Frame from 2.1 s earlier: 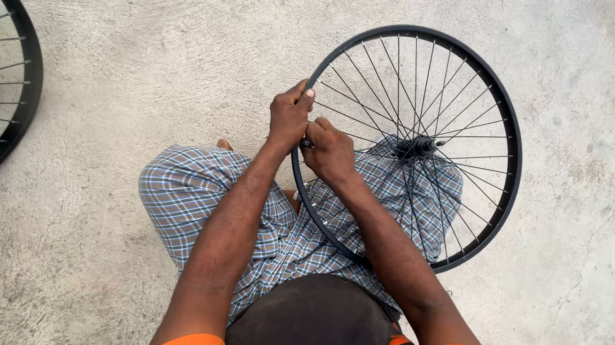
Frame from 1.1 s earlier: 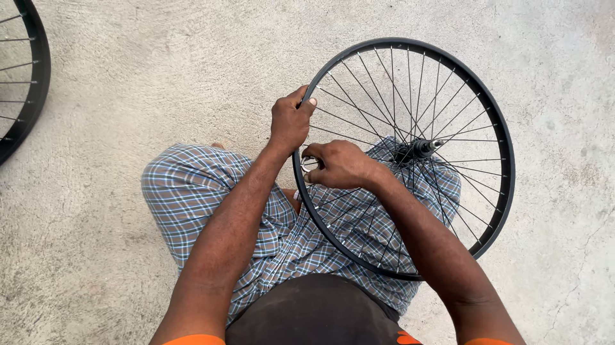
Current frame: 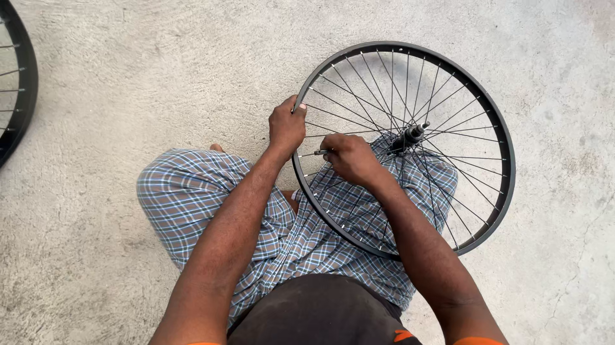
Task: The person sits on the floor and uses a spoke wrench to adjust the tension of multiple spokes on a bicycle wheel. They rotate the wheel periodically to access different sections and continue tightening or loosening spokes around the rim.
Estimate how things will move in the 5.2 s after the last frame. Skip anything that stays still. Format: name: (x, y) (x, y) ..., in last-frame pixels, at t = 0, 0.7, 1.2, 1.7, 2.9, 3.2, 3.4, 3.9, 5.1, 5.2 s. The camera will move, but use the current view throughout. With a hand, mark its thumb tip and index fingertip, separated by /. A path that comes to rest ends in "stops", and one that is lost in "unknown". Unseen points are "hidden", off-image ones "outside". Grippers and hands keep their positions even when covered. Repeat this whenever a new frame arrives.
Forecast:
round metal spoke wrench: (323, 152) (305, 159) (328, 169) (316, 171) (309, 125) (308, 129) (322, 132) (313, 148) (308, 168) (306, 168)
left hand: (305, 104)/(306, 100) (302, 107)/(300, 99) (308, 109)/(304, 98) (306, 110)/(296, 94) (300, 89)/(307, 111) (300, 87)/(308, 95) (300, 87)/(309, 92) (310, 95)/(310, 93) (310, 103)/(309, 95) (309, 104)/(308, 96)
right hand: (326, 153)/(324, 150) (307, 163)/(310, 158) (329, 169)/(325, 165) (316, 178)/(319, 170) (301, 143)/(302, 123) (307, 133)/(309, 124) (317, 141)/(322, 129) (318, 148)/(318, 147) (310, 160)/(307, 157) (306, 166)/(306, 161)

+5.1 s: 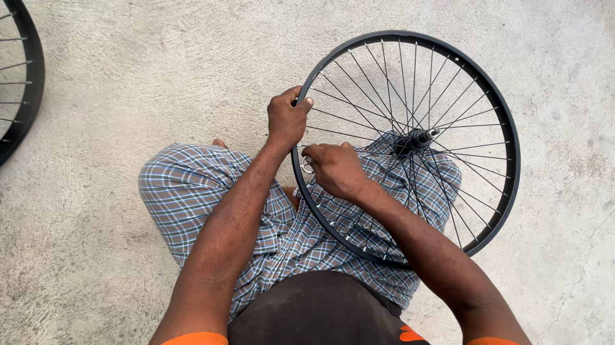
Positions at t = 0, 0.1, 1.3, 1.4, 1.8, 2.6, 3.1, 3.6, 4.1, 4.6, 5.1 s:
black spoked bicycle wheel: (410, 145) (410, 145) (414, 142) (413, 142) (413, 140) (415, 142) (413, 142) (411, 144) (417, 136) stops
round metal spoke wrench: (308, 165) (306, 166) (324, 159) (320, 160) (315, 159) (308, 159) (314, 161) (312, 167) (317, 175) (334, 173) (330, 176)
left hand: (311, 100)/(311, 92) (311, 101)/(310, 94) (316, 96)/(315, 86) (317, 96)/(317, 85) (318, 95)/(315, 83) (317, 99)/(317, 83) (316, 98)/(314, 83) (313, 101)/(313, 89) (320, 102)/(316, 80) (326, 104)/(319, 83) (325, 104)/(319, 82)
right hand: (310, 157)/(307, 155) (306, 163)/(307, 158) (328, 166)/(326, 154) (325, 165)/(322, 154) (316, 167)/(316, 158) (307, 153)/(316, 162) (317, 173)/(315, 164) (314, 169)/(312, 162) (315, 171)/(318, 174) (333, 182)/(331, 169) (334, 187)/(333, 176)

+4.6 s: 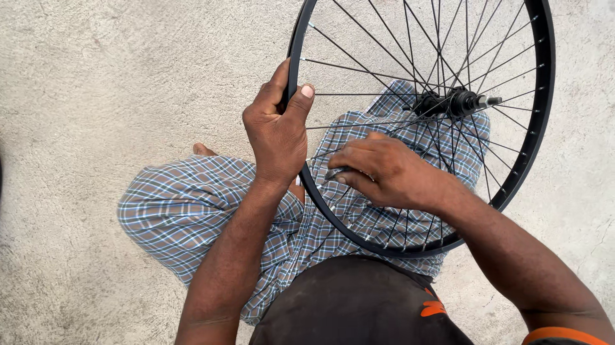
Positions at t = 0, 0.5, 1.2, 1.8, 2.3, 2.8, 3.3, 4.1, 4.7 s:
black spoked bicycle wheel: (433, 104) (434, 104) (422, 101) (429, 92) (431, 91) (429, 95) (429, 92) (427, 96) (428, 84)
round metal spoke wrench: (335, 173) (332, 177) (295, 132) (318, 147) (312, 150) (310, 154) (314, 152) (326, 178) (306, 134)
left hand: (310, 90)/(295, 62) (309, 89)/(296, 61) (283, 70)/(284, 59) (297, 68)/(287, 43) (297, 69)/(286, 45) (298, 72)/(287, 46) (298, 70)/(288, 44) (301, 69)/(288, 41) (305, 67)/(291, 31)
right hand: (337, 185)/(331, 169) (339, 188)/(336, 177) (295, 139)/(297, 134) (326, 152)/(320, 143) (317, 155)/(311, 148) (311, 149)/(307, 145) (316, 155)/(320, 148) (326, 183)/(320, 164) (313, 128)/(317, 127)

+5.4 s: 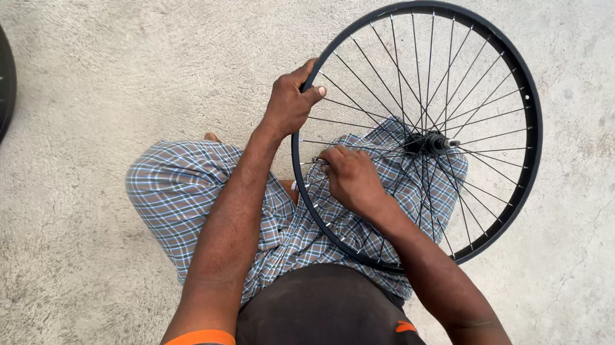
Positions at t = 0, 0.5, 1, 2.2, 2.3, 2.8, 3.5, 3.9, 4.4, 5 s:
black spoked bicycle wheel: (422, 141) (419, 137) (426, 131) (427, 137) (428, 137) (428, 131) stops
round metal spoke wrench: (319, 161) (308, 151) (314, 128) (309, 126) (308, 127) (313, 132) (318, 131) (314, 134) (308, 125) (314, 135)
left hand: (323, 92)/(314, 59) (322, 80)/(317, 76) (320, 77)/(320, 64) (308, 85)/(312, 73) stops
right hand: (324, 165)/(320, 160) (305, 159)/(309, 140) (307, 130)/(318, 124) (308, 120)/(311, 132) (310, 119)/(311, 129) (319, 135)/(320, 130) (321, 137)/(322, 130) (313, 138)/(314, 130) (309, 118)/(312, 135) (306, 147)/(313, 115)

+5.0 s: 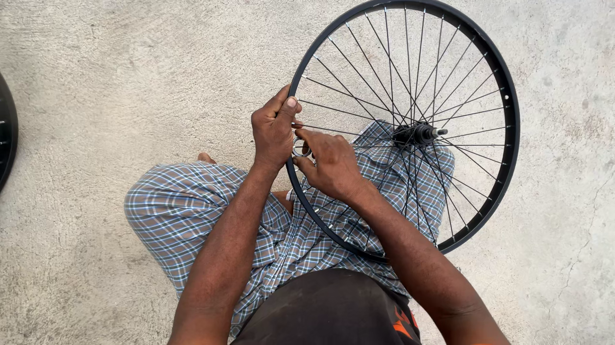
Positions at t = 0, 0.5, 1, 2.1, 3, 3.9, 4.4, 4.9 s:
round metal spoke wrench: (301, 148) (306, 147) (302, 144) (319, 150) (303, 163) (295, 135) (313, 127) (299, 161)
left hand: (293, 98)/(295, 85) (295, 97)/(297, 84) (293, 96)/(295, 85) (297, 96)/(298, 83) (299, 98)/(298, 85) (284, 85)/(292, 77) (288, 93)/(291, 82) (292, 93)/(293, 81)
right hand: (295, 159)/(298, 128) (308, 160)/(309, 135) (299, 156)/(302, 148) (320, 158)/(320, 148) (306, 180)/(305, 169) (294, 149)/(298, 126) (309, 134)/(319, 130) (298, 156)/(298, 156)

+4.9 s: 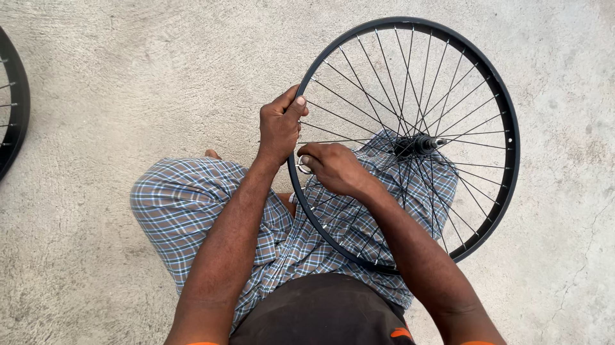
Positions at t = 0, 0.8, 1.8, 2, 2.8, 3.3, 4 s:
round metal spoke wrench: (305, 165) (316, 162) (336, 184) (313, 184) (303, 154) (330, 151) (307, 173)
left hand: (303, 97)/(305, 86) (308, 102)/(308, 87) (312, 106)/(308, 86) (314, 109)/(309, 87) (303, 90)/(304, 81) (309, 97)/(305, 83) (317, 99)/(309, 81)
right hand: (304, 159)/(304, 159) (324, 168)/(321, 164) (340, 186)/(336, 182) (315, 181)/(313, 182) (299, 168)/(309, 151) (325, 162)/(331, 156) (302, 182)/(307, 168)

